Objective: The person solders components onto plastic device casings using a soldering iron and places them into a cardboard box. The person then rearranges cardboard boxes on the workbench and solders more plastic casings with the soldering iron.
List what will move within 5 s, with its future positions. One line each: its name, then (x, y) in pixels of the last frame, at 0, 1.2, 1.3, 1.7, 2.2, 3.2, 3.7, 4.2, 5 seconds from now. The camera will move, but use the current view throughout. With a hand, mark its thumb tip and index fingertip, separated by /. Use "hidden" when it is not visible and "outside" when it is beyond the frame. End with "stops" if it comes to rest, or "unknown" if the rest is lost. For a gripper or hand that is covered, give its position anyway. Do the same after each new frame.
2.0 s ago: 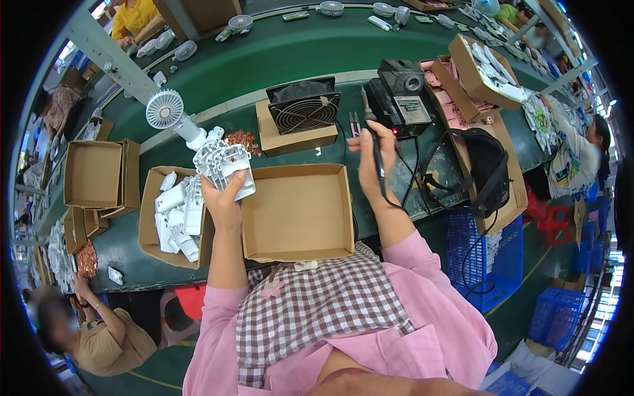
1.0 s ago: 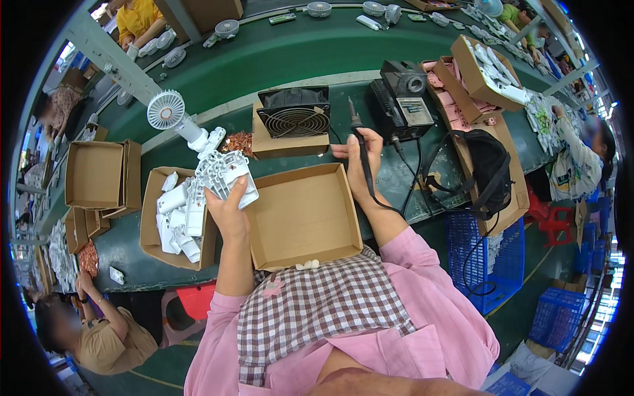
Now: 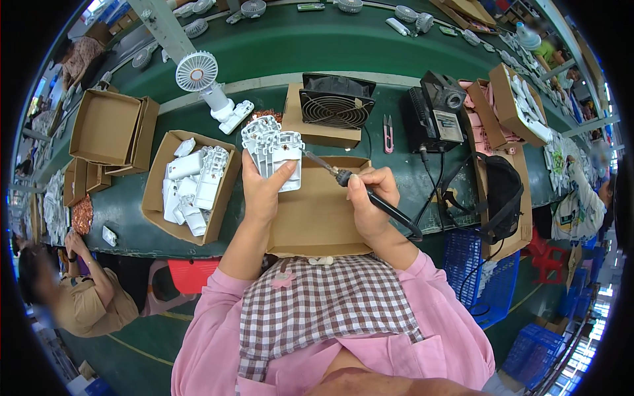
bunch of white plastic casings: (272, 149) (249, 112) (252, 111) (244, 111) (280, 150) (285, 148) (286, 148) (288, 151) (288, 158)
white plastic casing: hidden hidden hidden (275, 132) (262, 126) stops
left hand: (293, 162)/(270, 139) (264, 125)/(227, 103) (267, 125)/(229, 102) (265, 110)/(222, 101) (288, 158)/(271, 139) (292, 159)/(271, 141) (293, 159)/(271, 141) (295, 161)/(275, 142) (297, 166)/(281, 142)

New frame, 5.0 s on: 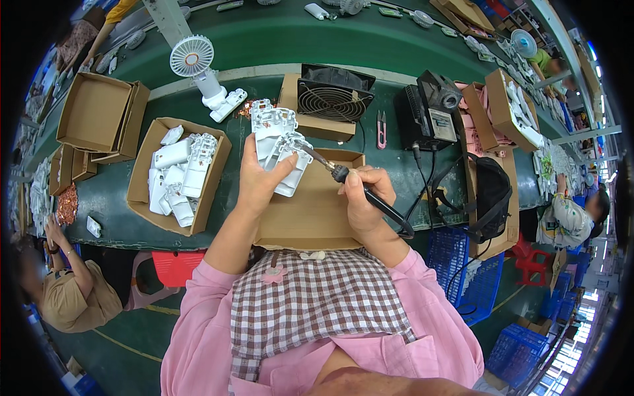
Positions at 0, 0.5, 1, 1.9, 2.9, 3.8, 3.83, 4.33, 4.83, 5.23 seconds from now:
bunch of white plastic casings: (281, 148) (280, 140) (281, 140) (285, 142) (290, 149) stops
left hand: (290, 157)/(274, 132) (287, 150)/(277, 136) (288, 149)/(279, 134) (290, 155)/(279, 135) (285, 147)/(290, 148) (287, 148)/(290, 151) (287, 149)/(291, 152) (291, 152)/(291, 158) (292, 152)/(290, 157) (300, 158)/(290, 151)
right hand: (350, 175)/(355, 178) (336, 173)/(343, 176) unknown

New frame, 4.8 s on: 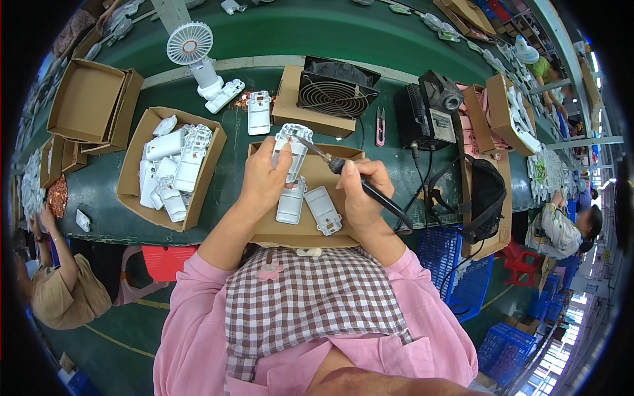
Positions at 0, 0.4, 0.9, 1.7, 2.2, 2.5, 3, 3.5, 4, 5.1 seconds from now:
black soldering iron: (355, 178) (358, 180) (348, 179) (352, 178) (349, 177) (349, 176) (368, 176) (359, 171) stops
bunch of white plastic casings: (291, 148) (289, 147) (284, 146) (287, 148) (288, 148) (289, 148) (297, 176) stops
white plastic casing: hidden (306, 176) (327, 177) stops
left hand: (290, 147)/(287, 152) (298, 153)/(288, 145) (286, 144)/(289, 147) (287, 145)/(292, 148) (289, 147)/(294, 149) (290, 146)/(294, 149) (302, 223)/(314, 194) (245, 303)/(259, 292) (260, 304)/(279, 295) (176, 201)/(158, 189)
right hand: (342, 167)/(348, 171) (350, 167)/(354, 173) (335, 167)/(342, 172) (340, 165)/(344, 169) (337, 164)/(342, 169) (337, 163)/(343, 168) (364, 163)/(367, 171) stops

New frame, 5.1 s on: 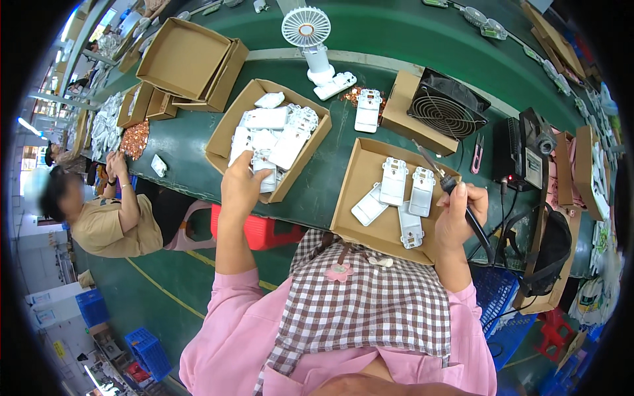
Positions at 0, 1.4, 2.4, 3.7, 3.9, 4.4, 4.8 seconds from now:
bunch of white plastic casings: hidden (282, 123) (264, 146) (280, 127) (268, 121) (377, 151) (390, 149)
left hand: (266, 172)/(250, 157) (259, 134)/(263, 109) (243, 160)/(255, 138) (288, 125)/(277, 104) (265, 117)/(276, 107) (368, 135)/(396, 136) (398, 160)/(388, 140)

